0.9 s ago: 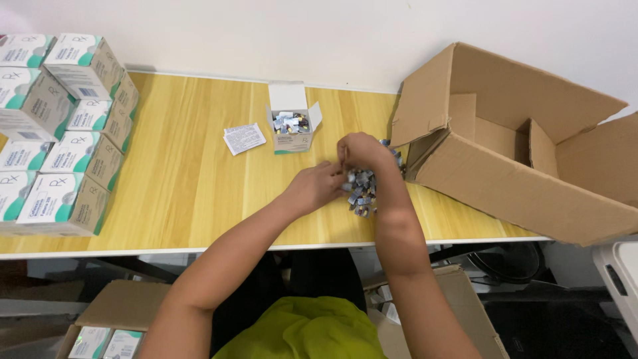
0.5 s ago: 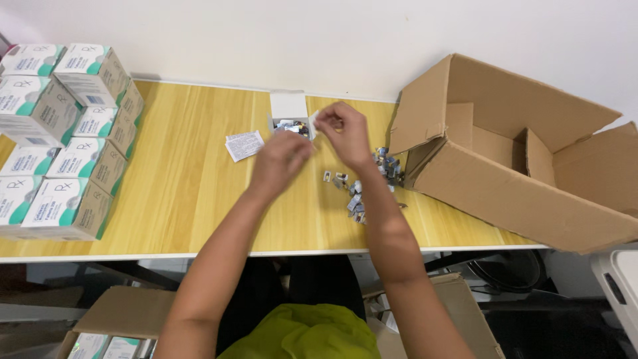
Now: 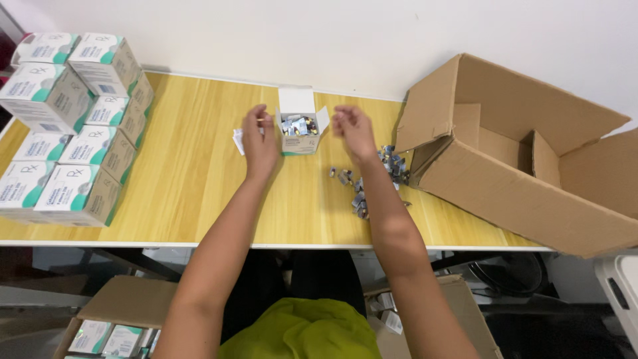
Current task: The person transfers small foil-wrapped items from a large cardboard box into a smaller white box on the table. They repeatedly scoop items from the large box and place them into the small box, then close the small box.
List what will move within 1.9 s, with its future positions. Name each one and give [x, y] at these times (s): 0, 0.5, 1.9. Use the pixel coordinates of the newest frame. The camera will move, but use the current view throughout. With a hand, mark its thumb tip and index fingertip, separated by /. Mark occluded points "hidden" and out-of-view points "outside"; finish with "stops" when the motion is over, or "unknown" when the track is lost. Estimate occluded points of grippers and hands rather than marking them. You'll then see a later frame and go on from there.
left hand: [270, 117]/[265, 109] [283, 126]/[286, 116] [294, 130]/[292, 124]
right hand: [338, 113]/[334, 109] [308, 133]/[306, 112] [316, 138]/[310, 132]

